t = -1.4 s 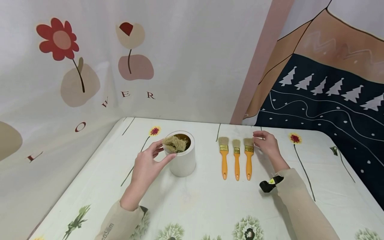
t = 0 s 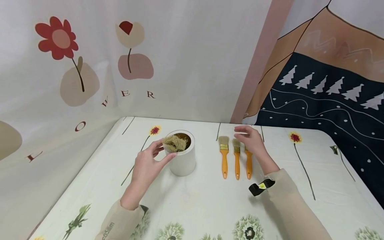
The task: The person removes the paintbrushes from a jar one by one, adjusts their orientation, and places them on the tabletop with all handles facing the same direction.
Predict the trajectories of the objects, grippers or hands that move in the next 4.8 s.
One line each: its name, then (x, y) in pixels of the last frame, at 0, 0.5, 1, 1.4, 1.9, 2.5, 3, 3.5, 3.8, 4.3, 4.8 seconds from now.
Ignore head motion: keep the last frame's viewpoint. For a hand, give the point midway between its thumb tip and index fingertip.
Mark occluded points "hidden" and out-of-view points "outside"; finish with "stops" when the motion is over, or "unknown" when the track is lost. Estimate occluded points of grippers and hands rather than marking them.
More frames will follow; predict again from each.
narrow orange-handled paintbrush: hidden hidden hidden hidden hidden hidden (180, 143) (179, 143) (180, 143) (182, 140) (188, 136)
right hand: (231, 132) (218, 134) (205, 137) (198, 138) (190, 142) (181, 144) (177, 147) (177, 147) (177, 146) (180, 141) (188, 130)

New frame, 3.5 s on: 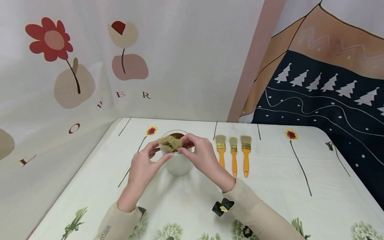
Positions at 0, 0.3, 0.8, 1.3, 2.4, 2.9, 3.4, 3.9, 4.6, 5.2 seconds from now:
narrow orange-handled paintbrush: (176, 143) (177, 143) (178, 140) (184, 136) (222, 125) (239, 128) (249, 130) (255, 133) (259, 140) (259, 148)
right hand: (173, 148) (174, 147) (177, 141) (184, 130) (229, 112) (244, 114) (253, 116) (258, 119) (260, 124) (259, 131)

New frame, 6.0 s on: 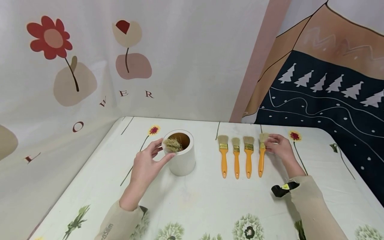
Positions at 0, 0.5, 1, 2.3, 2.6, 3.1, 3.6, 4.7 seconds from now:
right hand: (263, 139) (261, 141) (259, 143) (236, 131) (222, 130) (200, 136) (180, 143) (170, 141)

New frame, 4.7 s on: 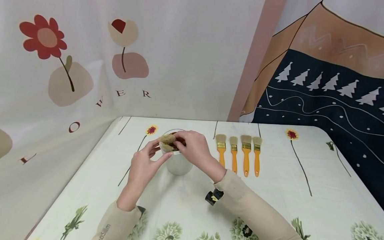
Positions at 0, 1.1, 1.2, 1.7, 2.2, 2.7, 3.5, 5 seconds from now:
wide orange-handled paintbrush: (169, 141) (178, 132) (179, 131) (188, 122) (198, 115) (214, 114) (247, 118) (269, 144)
right hand: (167, 141) (176, 128) (177, 126) (189, 117) (201, 111) (219, 108) (253, 108) (273, 131)

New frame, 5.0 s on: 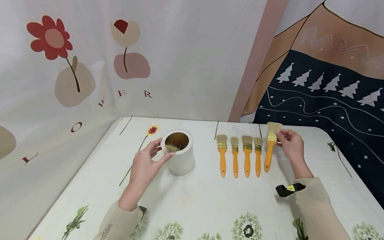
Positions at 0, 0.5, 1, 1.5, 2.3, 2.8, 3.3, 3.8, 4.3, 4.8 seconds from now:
wide orange-handled paintbrush: (271, 145) (269, 152) stops
right hand: (274, 132) (272, 140) (270, 143) (269, 144) (270, 143) (265, 134) (250, 128) (233, 127) (214, 132) (196, 138)

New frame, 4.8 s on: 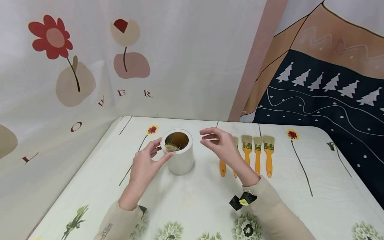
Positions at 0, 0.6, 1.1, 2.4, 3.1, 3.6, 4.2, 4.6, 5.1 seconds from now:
orange-handled paintbrush: (172, 147) (172, 147) (171, 147) (180, 135) (221, 115) (262, 118) (279, 131) (283, 139) (285, 147)
right hand: (195, 137) (174, 144) (169, 148) (180, 130) (231, 100) (270, 102) (286, 115) (289, 122) (290, 130)

